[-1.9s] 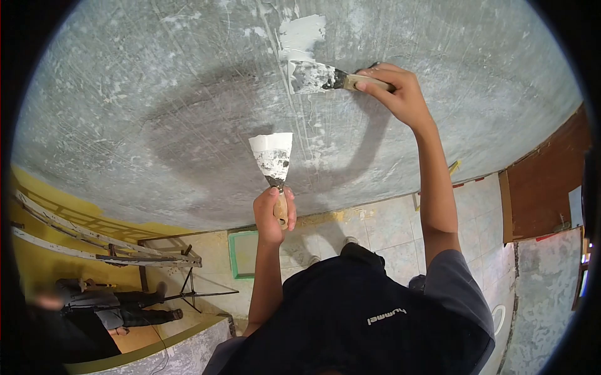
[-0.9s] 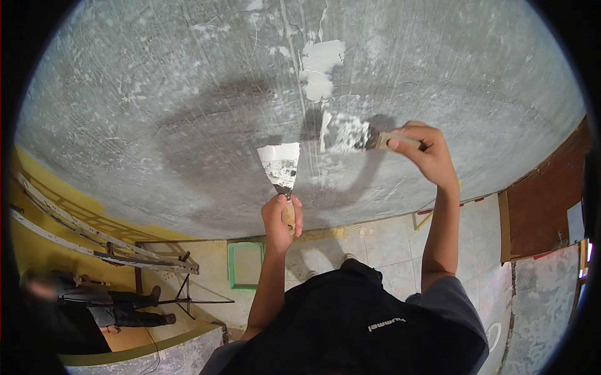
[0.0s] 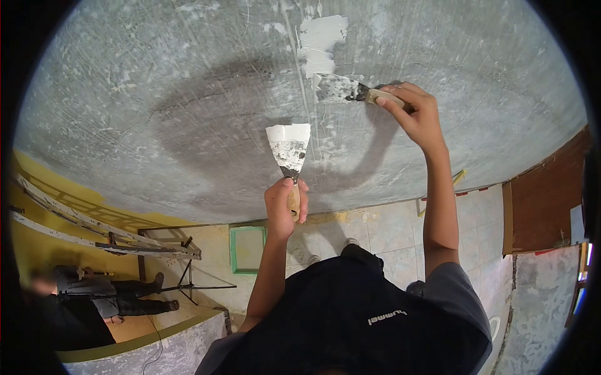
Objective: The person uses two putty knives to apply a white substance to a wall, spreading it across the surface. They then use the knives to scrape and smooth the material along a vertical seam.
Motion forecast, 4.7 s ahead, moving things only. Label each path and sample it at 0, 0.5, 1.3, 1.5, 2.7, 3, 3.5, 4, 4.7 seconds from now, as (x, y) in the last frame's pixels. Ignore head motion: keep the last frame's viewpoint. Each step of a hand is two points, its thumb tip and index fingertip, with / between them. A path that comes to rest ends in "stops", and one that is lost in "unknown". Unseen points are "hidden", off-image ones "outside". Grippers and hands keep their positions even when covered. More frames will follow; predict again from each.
wide putty knife with wooden handle: (362, 92) (364, 94) (340, 147) (345, 146) (379, 97) (360, 97) (363, 99) (372, 100) (373, 141)
right hand: (383, 104)/(386, 93) (385, 105)/(388, 94) (364, 151)/(363, 150) (366, 151)/(366, 148) (395, 109)/(396, 97) (382, 107)/(383, 96) (383, 109)/(384, 98) (391, 111)/(393, 99) (394, 158)/(394, 146)

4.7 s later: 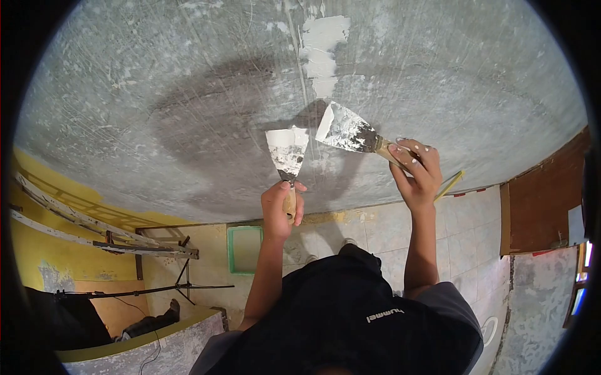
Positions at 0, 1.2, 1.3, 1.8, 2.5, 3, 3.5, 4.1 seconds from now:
small putty knife with wooden handle: (288, 172) (334, 190) (335, 190) (325, 180) (310, 188) (278, 179) stops
wide putty knife with wooden handle: (373, 141) (357, 177) (357, 177) (344, 190) (372, 175) (372, 139) (383, 110) (371, 117)
left hand: (280, 182)/(301, 189) (319, 197)/(338, 217) (321, 197)/(340, 216) (311, 186)/(332, 205) (306, 200)/(317, 208) (270, 188)/(294, 196) (277, 184)/(300, 192) (276, 186)/(297, 194)
right hand: (393, 158)/(394, 147) (353, 195)/(339, 202) (354, 191)/(338, 205) (349, 205)/(335, 220) (376, 196)/(390, 184) (380, 155)/(391, 145) (391, 124)/(395, 111) (387, 125)/(387, 112)

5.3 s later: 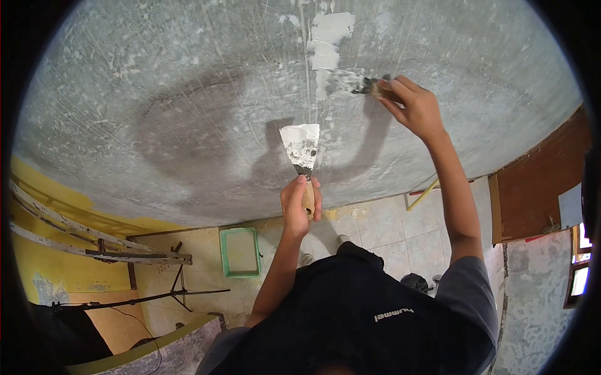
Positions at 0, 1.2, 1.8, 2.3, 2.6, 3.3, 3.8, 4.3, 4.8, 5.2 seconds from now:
small putty knife with wooden handle: (304, 169) (300, 181) (296, 185) (299, 188) (292, 194) (293, 191) (295, 184) (307, 165) (309, 161) (301, 166)
wide putty knife with wooden handle: (368, 86) (391, 70) (397, 62) (398, 45) (406, 37) (382, 23) (407, 95) (399, 71) (409, 78) (413, 61)
left hand: (297, 177)/(316, 186) (293, 188)/(312, 197) (288, 193)/(308, 201) (292, 197)/(312, 205) (286, 202)/(306, 208) (287, 200)/(306, 208) (287, 193)/(308, 200) (301, 172)/(321, 180) (304, 169)/(324, 177) (296, 174)/(315, 181)
right hand: (386, 98)/(386, 86) (407, 86)/(411, 74) (413, 78)/(420, 65) (415, 63)/(421, 47) (422, 61)/(430, 42) (409, 44)/(417, 27) (422, 112)/(429, 98) (411, 89)/(416, 77) (415, 95)/(421, 79) (427, 77)/(420, 64)

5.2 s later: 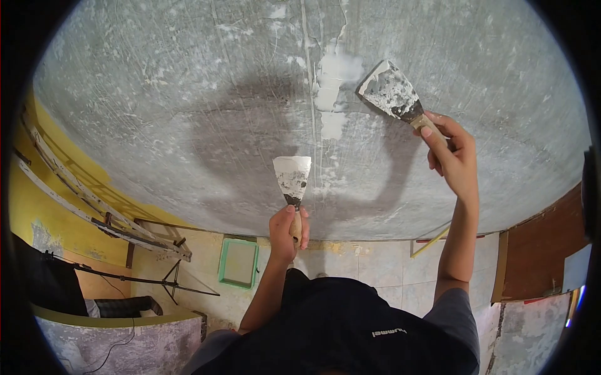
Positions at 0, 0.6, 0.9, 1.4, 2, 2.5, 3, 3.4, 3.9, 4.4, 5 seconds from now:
small putty knife with wooden handle: (294, 199) (301, 197) (291, 201) (281, 203) (275, 201) (275, 197) (270, 199) (265, 205) (265, 206) (264, 206) (258, 213)
wide putty knife with wooden handle: (413, 112) (411, 107) (368, 144) (390, 106) (408, 102) (396, 103) (400, 151) (320, 158) (314, 147) (306, 113) (381, 114)
left hand: (287, 205)/(305, 215) (293, 202)/(309, 213) (285, 208)/(302, 218) (276, 209)/(293, 218) (270, 206)/(287, 215) (270, 204)/(288, 213) (265, 206)/(283, 213) (260, 212)/(279, 218) (260, 212)/(279, 219) (258, 213)/(277, 220) (253, 219)/(271, 225)
right hand: (425, 130)/(421, 115) (423, 125)/(420, 110) (380, 162)/(380, 149) (409, 126)/(397, 106) (422, 117)/(411, 99) (415, 119)/(401, 100) (393, 163)/(400, 148) (319, 170)/(313, 172) (314, 157)/(309, 165) (305, 125)/(296, 134) (383, 137)/(388, 110)

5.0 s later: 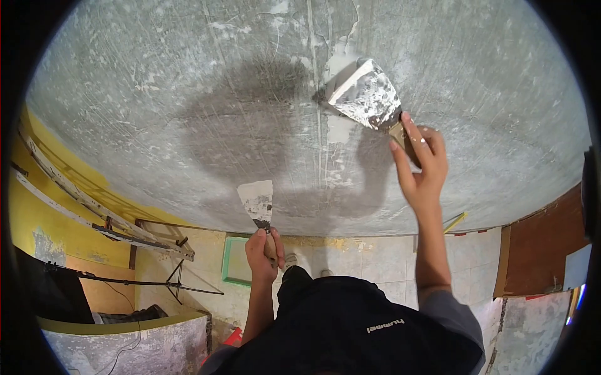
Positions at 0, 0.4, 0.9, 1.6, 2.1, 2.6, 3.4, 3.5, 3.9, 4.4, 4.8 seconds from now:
small putty knife with wooden handle: (262, 222) (266, 219) (278, 218) (303, 193) (299, 196) (302, 202) (308, 214) (309, 214) (313, 213) (294, 210) (293, 210)
wide putty knife with wooden handle: (393, 120) (431, 108) (432, 110) (405, 89) (393, 89) (380, 129) (409, 176) (394, 192) (354, 213) (369, 181) (384, 165)
left hand: (257, 229)/(275, 234) (260, 225)/(279, 231) (272, 224)/(291, 231) (294, 201)/(313, 212) (293, 204)/(312, 214) (294, 209)/(312, 219) (301, 220)/(318, 230) (302, 220)/(317, 230) (310, 219)/(321, 227) (286, 215)/(304, 222) (286, 216)/(304, 222)
right hand: (395, 144)/(402, 116) (441, 129)/(438, 105) (450, 129)/(441, 105) (439, 109)/(421, 81) (437, 109)/(414, 85) (409, 149)/(394, 131) (414, 192)/(416, 175) (396, 209)/(402, 190) (360, 228)/(365, 206) (379, 195)/(381, 180) (390, 177)/(392, 164)

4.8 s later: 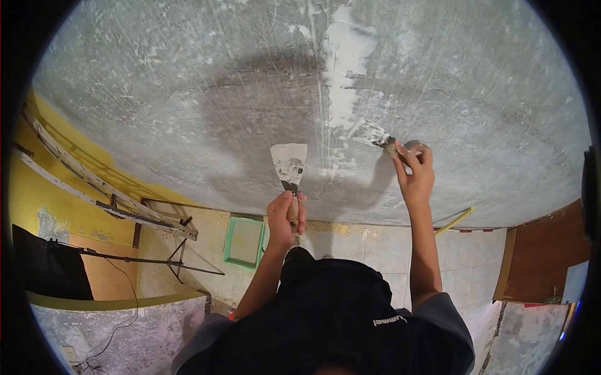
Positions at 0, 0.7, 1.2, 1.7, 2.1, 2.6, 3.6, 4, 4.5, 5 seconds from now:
small putty knife with wooden handle: (291, 186) (285, 195) (282, 203) (272, 205) (279, 208) (287, 210) (284, 196) (283, 191) (281, 197) (280, 199)
wide putty knife with wooden handle: (389, 144) (383, 155) (374, 154) (363, 150) (389, 168) (395, 168) (366, 145) (364, 157) (364, 157) (384, 172)
left hand: (283, 191)/(302, 199) (279, 200)/(297, 208) (277, 208)/(294, 216) (267, 212)/(284, 218) (275, 215)/(290, 222) (282, 215)/(298, 223) unknown
right hand: (394, 158)/(397, 144) (390, 172)/(393, 160) (380, 170)/(385, 160) (379, 166)/(383, 156) (392, 182)/(397, 173) (396, 182)/(402, 172) (374, 161)/(379, 151) (373, 169)/(379, 164) (373, 170)/(380, 163) (384, 186)/(392, 178)

